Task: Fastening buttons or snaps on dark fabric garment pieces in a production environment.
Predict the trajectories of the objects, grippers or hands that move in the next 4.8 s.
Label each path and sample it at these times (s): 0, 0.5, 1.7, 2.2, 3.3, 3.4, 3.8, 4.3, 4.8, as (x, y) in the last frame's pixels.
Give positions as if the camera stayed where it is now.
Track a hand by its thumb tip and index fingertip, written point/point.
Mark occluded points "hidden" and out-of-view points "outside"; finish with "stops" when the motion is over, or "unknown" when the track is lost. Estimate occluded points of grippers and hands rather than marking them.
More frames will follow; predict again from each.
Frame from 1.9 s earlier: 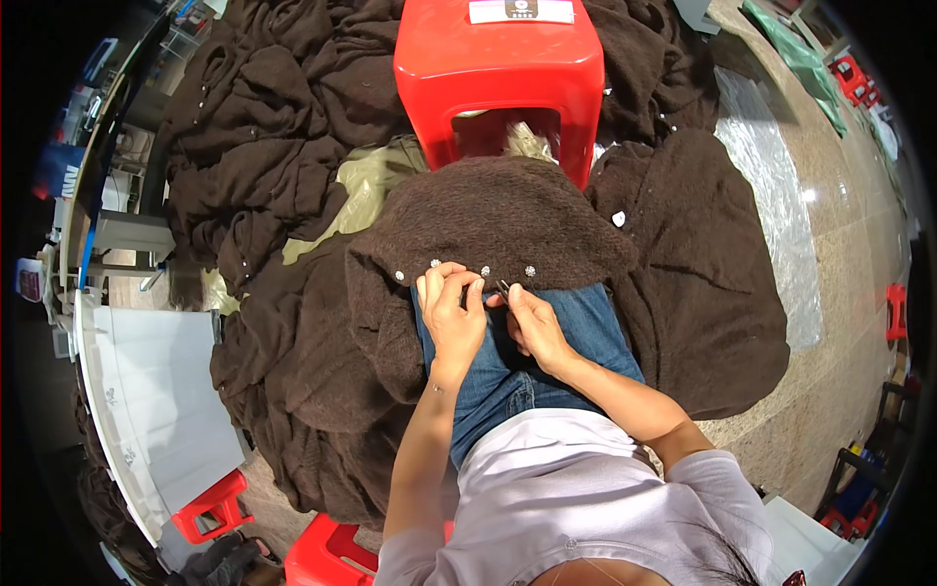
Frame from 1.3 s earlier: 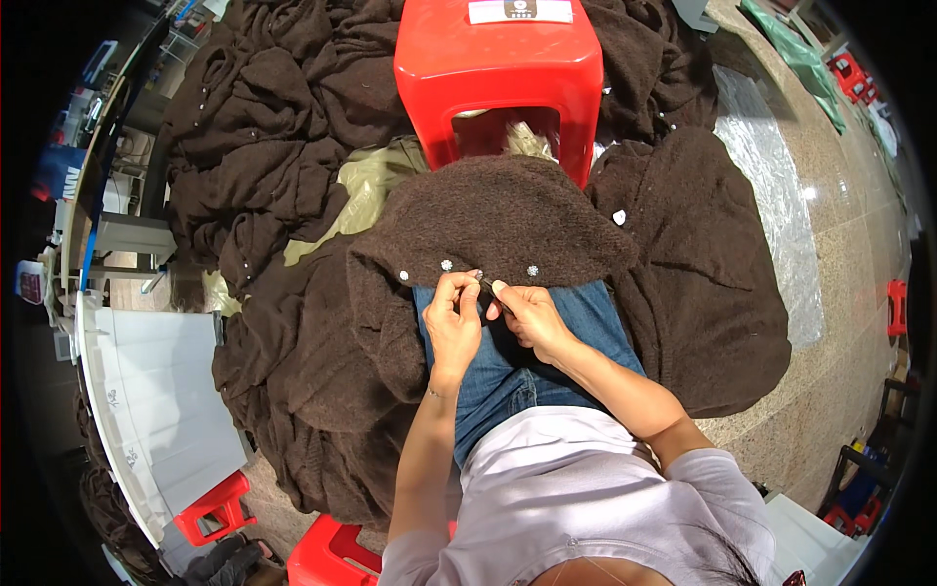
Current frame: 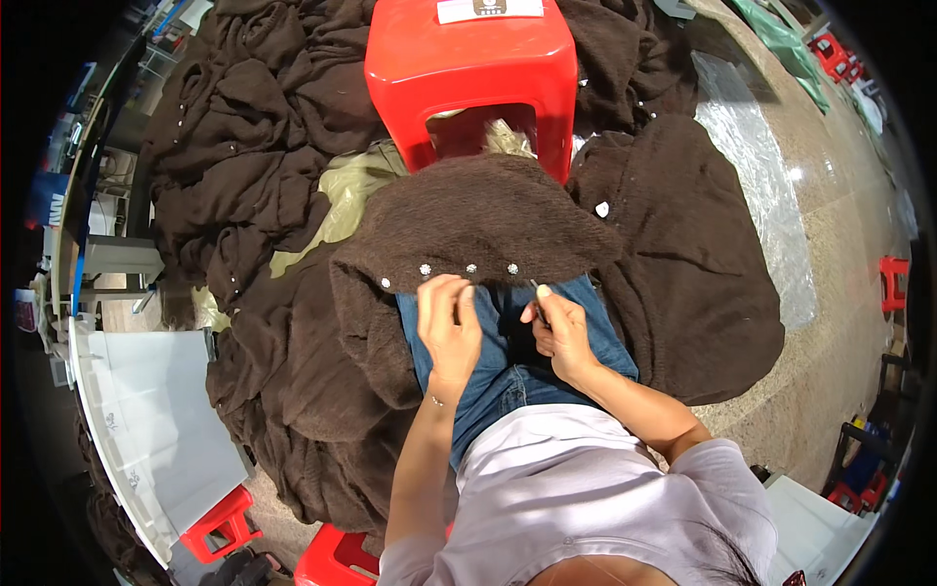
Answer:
dark brown buttoned cardigan: (461, 227) (469, 225) (416, 254) (340, 294) (851, 183) (852, 182) (774, 264) (650, 272) (650, 272)
small black thread snips: (537, 294) (526, 289) (439, 286) (512, 219) hidden hidden (746, 402) (657, 344) (610, 267)
left hand: (470, 288)/(465, 284) (512, 281)/(510, 278) (369, 271)/(363, 239) (380, 310)/(360, 293) unknown
right hand: (542, 286)/(527, 318) (538, 284)/(529, 317) (432, 291)/(434, 268) (482, 241)/(477, 224) unknown

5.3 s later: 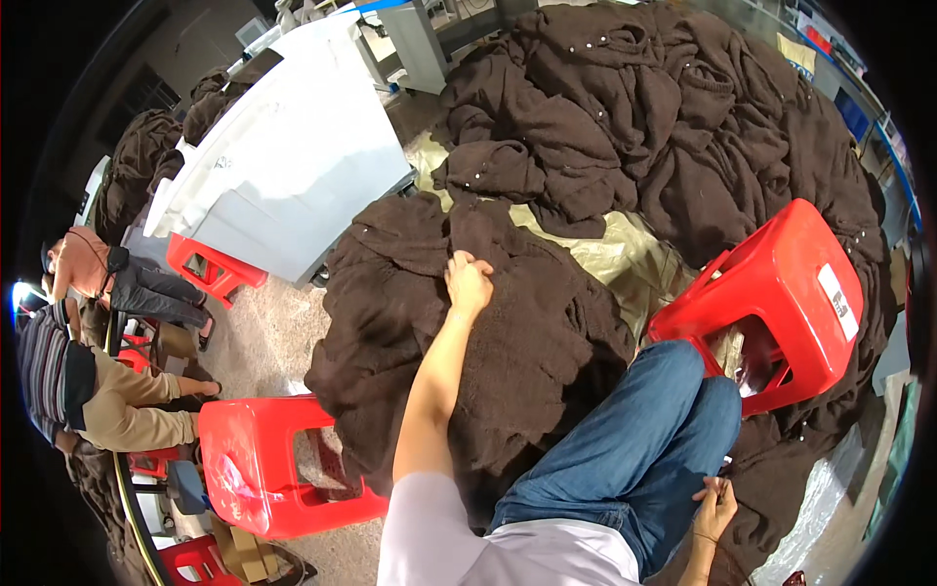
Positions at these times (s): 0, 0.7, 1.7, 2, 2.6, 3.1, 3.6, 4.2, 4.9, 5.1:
dark brown buttoned cardigan: (490, 315) (498, 353) (549, 401) (545, 405) (557, 411) (618, 412) (698, 378) (740, 439) (710, 419) (704, 414)
small black thread snips: (720, 488) (693, 452) (587, 499) (576, 508) (553, 526) (673, 404) (794, 368) hidden (752, 488) (721, 511)
left hand: (484, 278)/(490, 274) (599, 450)/(606, 457) (519, 311)/(500, 299) (500, 291)/(481, 283) (561, 367)/(558, 331) (604, 354)/(603, 349) (604, 418)/(592, 380) (671, 409)/(664, 402) (623, 432)/(660, 396) (619, 382)/(665, 357)
right hand: (717, 482)/(708, 486) (686, 439)/(669, 436) (566, 521)/(573, 481) (581, 506)/(593, 471) (549, 533)/(540, 519) (630, 416)/(666, 361) (772, 349)/(776, 331) unknown

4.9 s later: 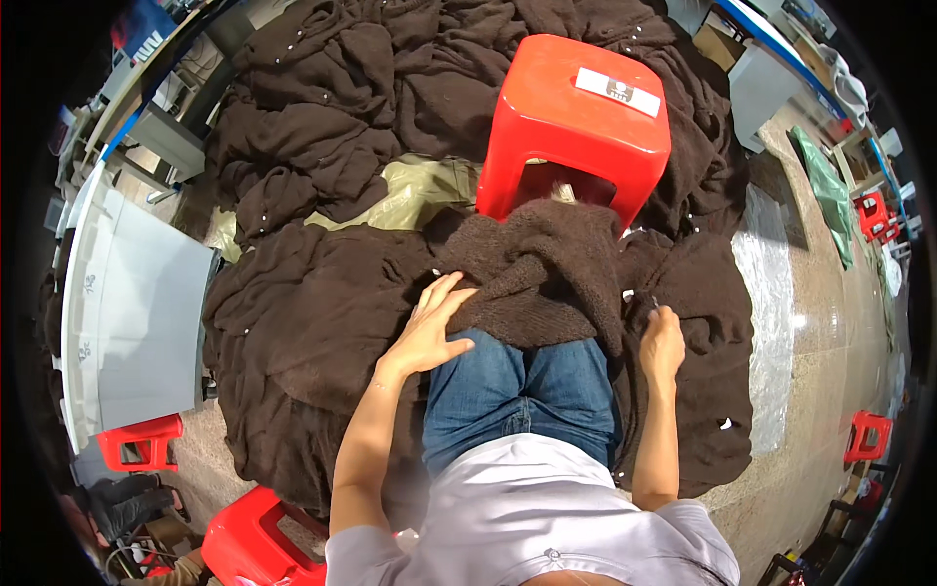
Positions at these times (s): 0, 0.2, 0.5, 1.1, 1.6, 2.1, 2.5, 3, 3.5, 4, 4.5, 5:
dark brown buttoned cardigan: (534, 275) (526, 275) (522, 246) (546, 259) (533, 272) (536, 268) (534, 269) (533, 269) (536, 267) stops
small black thread snips: (654, 305) (626, 347) (629, 343) (636, 335) (640, 329) (583, 351) (581, 352) (580, 353) (578, 353) (578, 354) (566, 334) (510, 312)
left hand: (466, 340)/(474, 288) (431, 302)/(452, 254) (429, 238)/(438, 209) (463, 320)/(466, 310) (437, 254)/(439, 257) (487, 293)/(483, 257) (472, 291)/(467, 267) (468, 289)/(465, 279) (437, 294)/(434, 293) (507, 318)/(492, 311) (507, 306)/(499, 301) (496, 300)/(491, 304)
right hand: (656, 312)/(658, 315) (606, 336)/(619, 325) (601, 298)/(593, 274) (701, 296)/(701, 280) (626, 321)/(626, 317) (571, 345)/(569, 338) (568, 343)/(568, 338) (567, 343)/(566, 339) (566, 345)/(566, 339) (567, 346)/(565, 341) (563, 337)/(555, 337) (523, 309)/(508, 338)

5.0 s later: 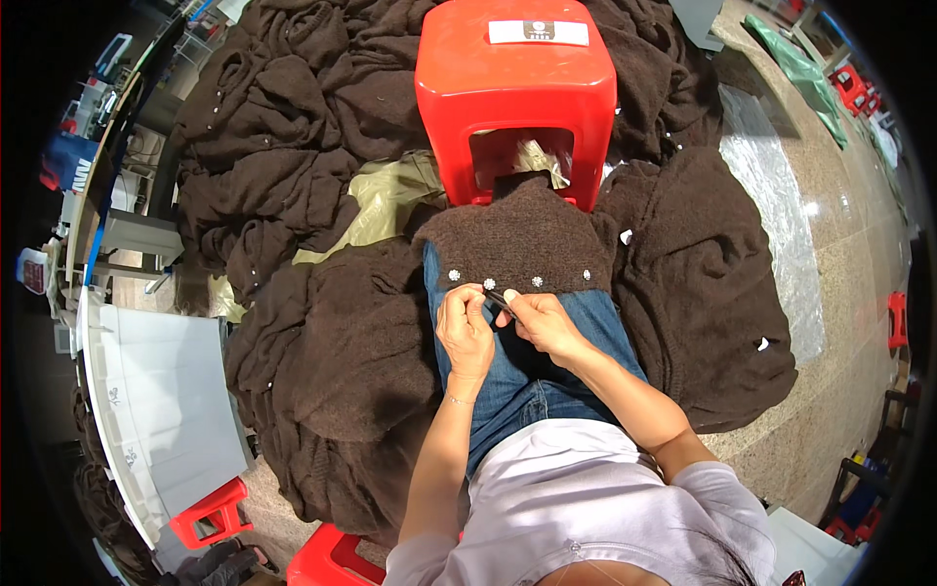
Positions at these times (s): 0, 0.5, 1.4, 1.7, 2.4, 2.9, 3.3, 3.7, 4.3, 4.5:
small black thread snips: (498, 299) (494, 295) (495, 300) (496, 297) (564, 321) (583, 317) (585, 313) (581, 314) (621, 312) (604, 307)
left hand: (479, 293)/(476, 296) (479, 295)/(476, 299) (478, 298)/(476, 303) (478, 299)/(475, 305) (539, 296)/(523, 289) (529, 305)/(530, 312) (512, 287)/(512, 297) (510, 288)/(510, 297) (571, 304)/(555, 301) (581, 290)/(573, 283)
right hand: (510, 292)/(504, 325) (502, 290)/(504, 315) (502, 293)/(507, 317) (505, 292)/(510, 316) (578, 313)/(556, 346) (566, 310)/(557, 315) (569, 310)/(557, 319) (566, 311)/(554, 325) (641, 295)/(599, 310) (622, 291)/(593, 310)

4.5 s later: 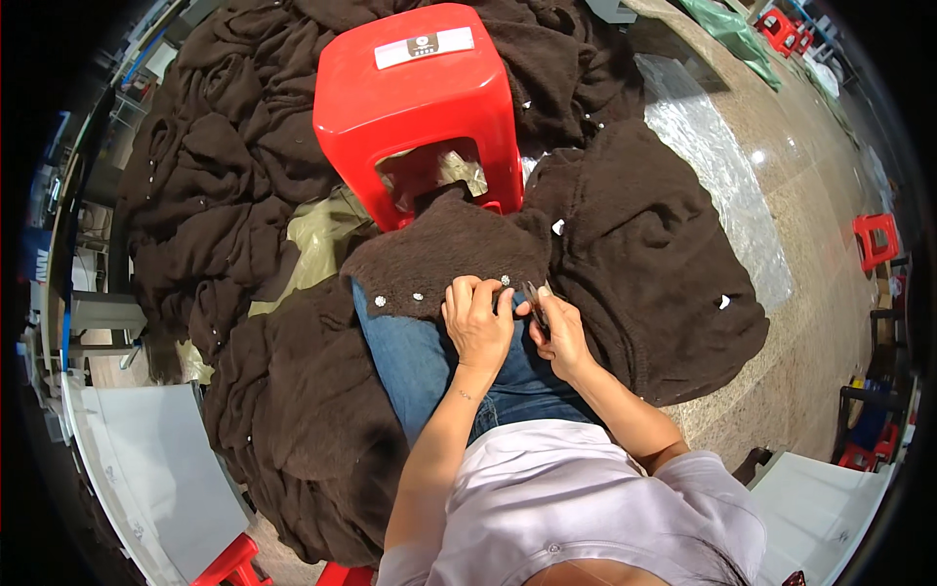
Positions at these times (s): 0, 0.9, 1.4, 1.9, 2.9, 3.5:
dark brown buttoned cardigan: (444, 255) (445, 255) (450, 257) (441, 260) (433, 263) (421, 265)
small black thread snips: (534, 305) (507, 299) (526, 284) (542, 290) (485, 291) (469, 324)
left hand: (507, 293)/(498, 288) (492, 291)/(491, 297) (517, 315)/(511, 319) (438, 337)/(437, 336) (383, 308)/(388, 305) (405, 304)/(384, 290)
right hand: (550, 285)/(525, 310) (513, 294)/(516, 314) (531, 281)/(527, 305) (548, 272)/(541, 294) (478, 293)/(472, 303) (452, 328)/(446, 324)

